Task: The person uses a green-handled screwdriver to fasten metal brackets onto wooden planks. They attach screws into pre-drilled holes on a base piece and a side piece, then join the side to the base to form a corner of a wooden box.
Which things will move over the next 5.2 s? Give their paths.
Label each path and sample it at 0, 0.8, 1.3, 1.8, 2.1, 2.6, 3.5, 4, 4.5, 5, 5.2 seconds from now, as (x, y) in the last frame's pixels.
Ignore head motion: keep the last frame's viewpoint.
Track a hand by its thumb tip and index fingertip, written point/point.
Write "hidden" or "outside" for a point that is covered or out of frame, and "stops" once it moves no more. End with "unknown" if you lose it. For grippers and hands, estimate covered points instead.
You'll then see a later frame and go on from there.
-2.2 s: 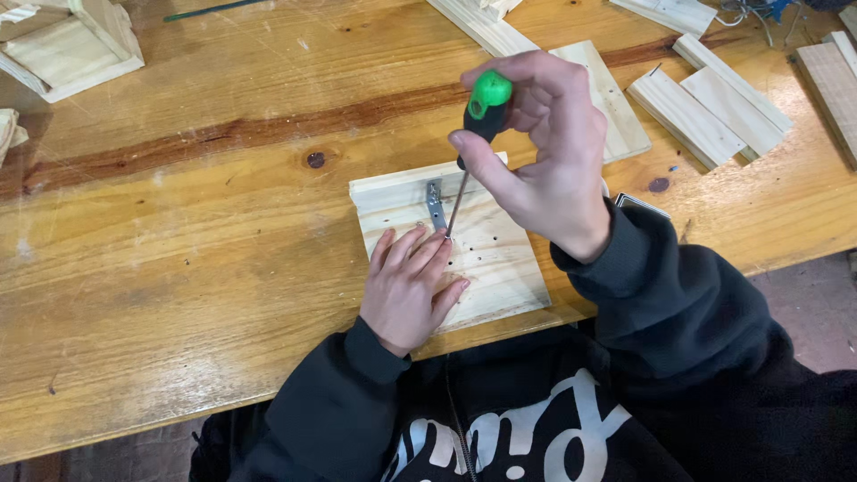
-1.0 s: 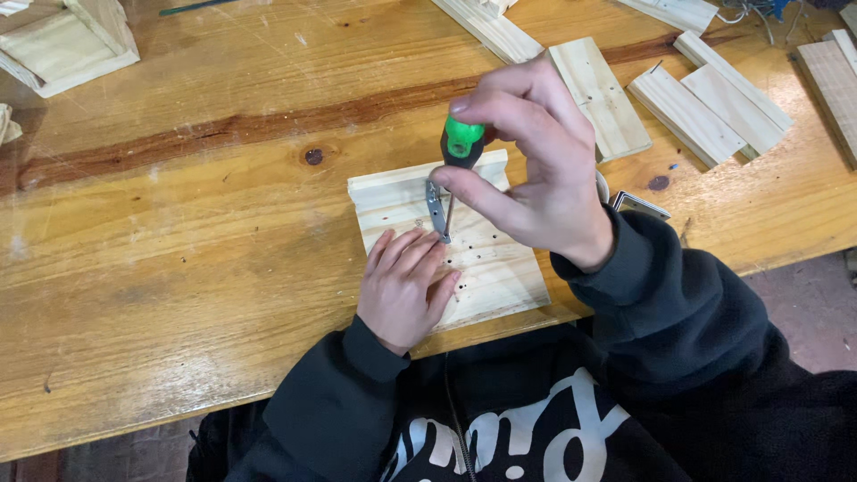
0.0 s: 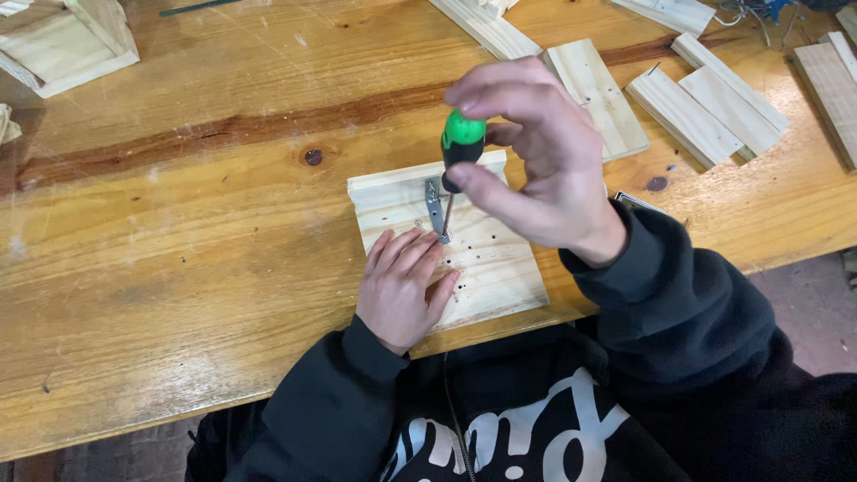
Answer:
green and black screwdriver: (455, 167) (455, 164) (456, 156) (456, 158) (447, 176) (629, 171) (543, 217) (533, 216) stops
left hand: (455, 271)/(443, 248) (457, 271)/(443, 248) (455, 270)/(442, 249) (456, 273)/(443, 249) (456, 273)/(443, 249) (459, 275)/(445, 251) (477, 285)/(464, 259) stops
right hand: (449, 168)/(468, 112) (427, 180)/(461, 126) (436, 153)/(442, 95) (440, 149)/(423, 87) (417, 155)/(443, 123) (626, 195)/(644, 153) (539, 236)/(559, 222) (557, 182)/(549, 174) (559, 175)/(548, 169) (552, 181)/(542, 181) (550, 180)/(540, 175)

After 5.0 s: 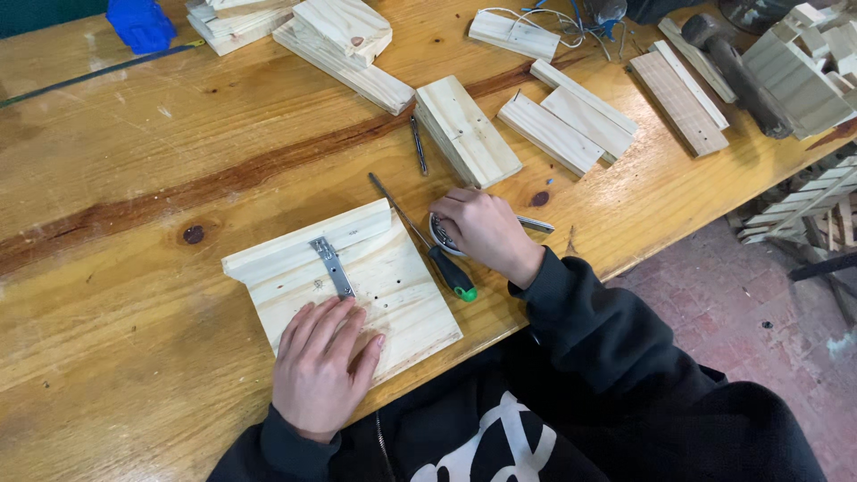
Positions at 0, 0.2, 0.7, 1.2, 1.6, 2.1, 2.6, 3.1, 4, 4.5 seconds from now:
green and black screwdriver: (434, 250) (434, 250) (434, 250) (434, 250) (434, 250) (434, 250) (435, 253) (496, 197) (323, 180) (316, 184)
small metal screw: hidden hidden (356, 271) (325, 273) (325, 274) (325, 272) (327, 268) (328, 269) (312, 279) (311, 279)
left hand: (380, 334)/(365, 314) (379, 333)/(364, 313) (370, 330)/(351, 308) (367, 331)/(343, 302) (369, 332)/(344, 304) (367, 332)/(345, 304) (377, 320)/(331, 277) (383, 326)/(338, 271) stops
right hand: (443, 215)/(435, 215) (434, 218)/(426, 214) (363, 270)/(355, 270) (325, 271)/(324, 275) (328, 268)/(334, 276) (331, 266)/(338, 266) (449, 289)/(451, 261) (511, 196)/(570, 147) (297, 165)/(316, 96) (278, 173)/(314, 105)

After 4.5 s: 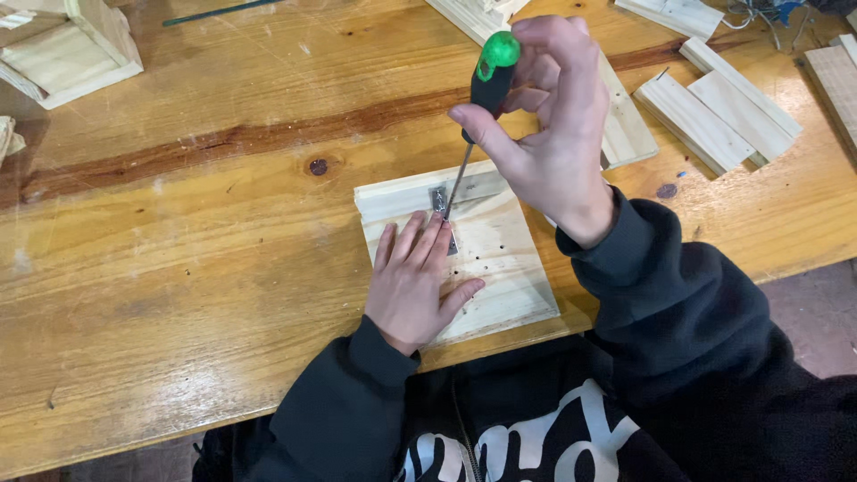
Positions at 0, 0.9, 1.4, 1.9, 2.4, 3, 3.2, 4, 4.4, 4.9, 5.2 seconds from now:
green and black screwdriver: (474, 127) (456, 133) (457, 131) (466, 136) (480, 133) (486, 140) (492, 141) (479, 138) (487, 139) (476, 144) (461, 149)
left hand: (484, 282)/(450, 223) (474, 275)/(444, 230) (473, 276)/(445, 233) (465, 271)/(441, 238) stops
right hand: (452, 108)/(517, 38) (469, 120)/(481, 54) (444, 116)/(465, 53) (441, 117)/(485, 52) (480, 109)/(516, 56) (499, 119)/(529, 65) (485, 114)/(537, 64) (464, 131)/(514, 69) (466, 127)/(526, 66) (455, 142)/(514, 73) (464, 141)/(489, 67)

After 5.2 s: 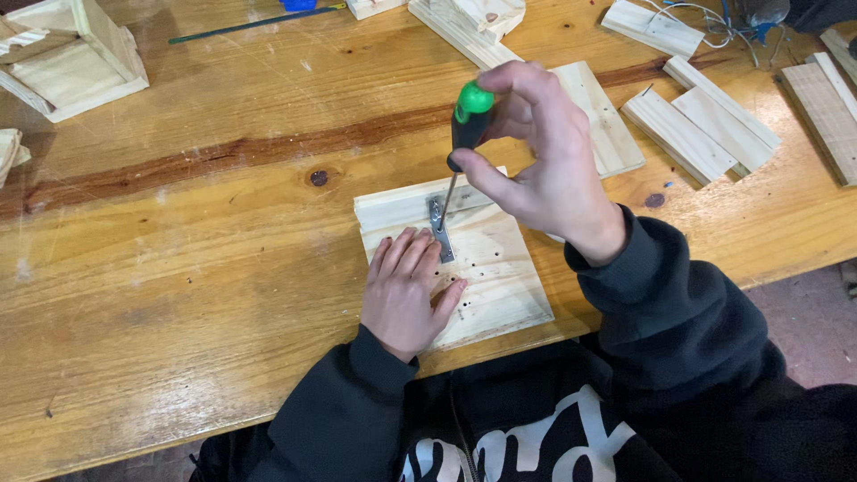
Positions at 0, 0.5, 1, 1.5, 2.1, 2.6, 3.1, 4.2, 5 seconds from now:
green and black screwdriver: (458, 155) (465, 154) (483, 153) (580, 210) (536, 225) (534, 217) stops
wooden base with bracketed side piece: (454, 260) (456, 260) (448, 242) (447, 244) (440, 224) (435, 209) (431, 197) (426, 166) (424, 164)
small metal screw: (439, 229) (440, 230) (419, 145) stops
left hand: (463, 280)/(439, 245) (490, 357)/(440, 255) (481, 326)/(435, 237) (484, 330)/(436, 252) (469, 304)/(429, 248) (465, 290)/(423, 242) (421, 276)/(423, 261) (487, 263)/(482, 236) (534, 276)/(525, 265)
right hand: (461, 150)/(483, 82) (469, 148)/(501, 87) (482, 152)/(531, 77) (582, 225)/(616, 225) (534, 253)/(559, 245) (516, 271)/(531, 256) (496, 262)/(498, 267) (522, 222)/(531, 219) (610, 162)/(652, 128)

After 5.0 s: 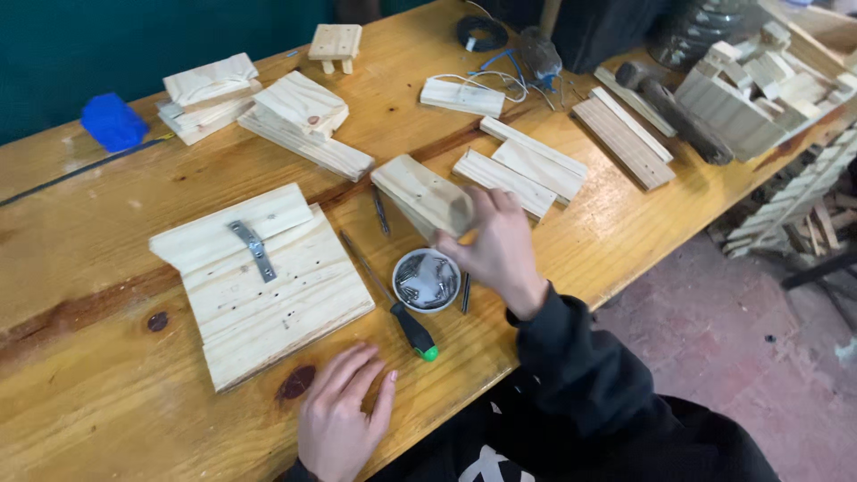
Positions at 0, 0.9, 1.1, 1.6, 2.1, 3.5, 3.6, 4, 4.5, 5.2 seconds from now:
small wooden plank with two holes: (426, 193) (335, 399) (334, 395) (319, 402) (319, 402) (319, 393) (323, 394) (341, 409) (353, 420) (359, 414)
metal L-bracket: (470, 272) (470, 272) (470, 272) (470, 272) (474, 270) (327, 406) (326, 393) (344, 387) (351, 397) (363, 403)
left hand: (392, 370)/(383, 359) (334, 446)/(284, 387) (331, 433)/(284, 391) (490, 426)/(471, 373) (516, 404)/(476, 322) (290, 403)/(293, 391) (295, 406)/(275, 382) (306, 451)/(301, 419) (330, 462)/(336, 440) (343, 444)/(335, 418)
right hand: (437, 235)/(465, 195) (388, 403)/(348, 356) (386, 401)/(349, 354) (511, 291)/(511, 260) (517, 282)/(520, 268) (342, 411)/(329, 408) (348, 408)/(332, 402) (362, 390)/(360, 381) (372, 396)/(359, 386) (380, 393)/(375, 385)

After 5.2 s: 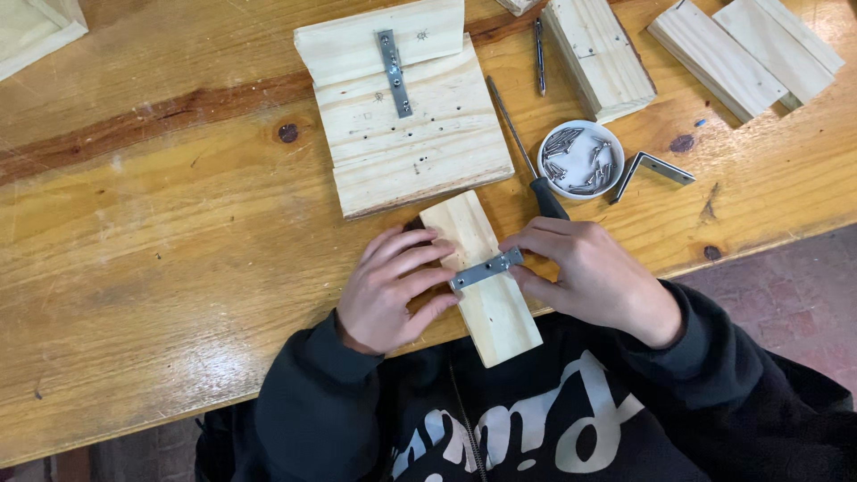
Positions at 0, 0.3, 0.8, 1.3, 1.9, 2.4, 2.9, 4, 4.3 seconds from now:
small metal screw: hidden hidden hidden hidden hidden (520, 241) (479, 265) (461, 282) (461, 283)
left hand: (461, 301)/(457, 275) (456, 289)/(453, 278) (456, 287)/(455, 276) (457, 291)/(454, 277) (459, 260)/(458, 247) (485, 272)/(477, 240) (470, 268)/(473, 259) (478, 282)/(464, 275) (478, 283)/(465, 275)
right hand: (515, 265)/(509, 256) (513, 265)/(504, 253) (516, 266)/(508, 250) (550, 252)/(538, 232) (571, 172)/(561, 173) (537, 238)/(530, 231) (491, 273)/(485, 267) (495, 270)/(479, 219) (498, 275)/(470, 221)

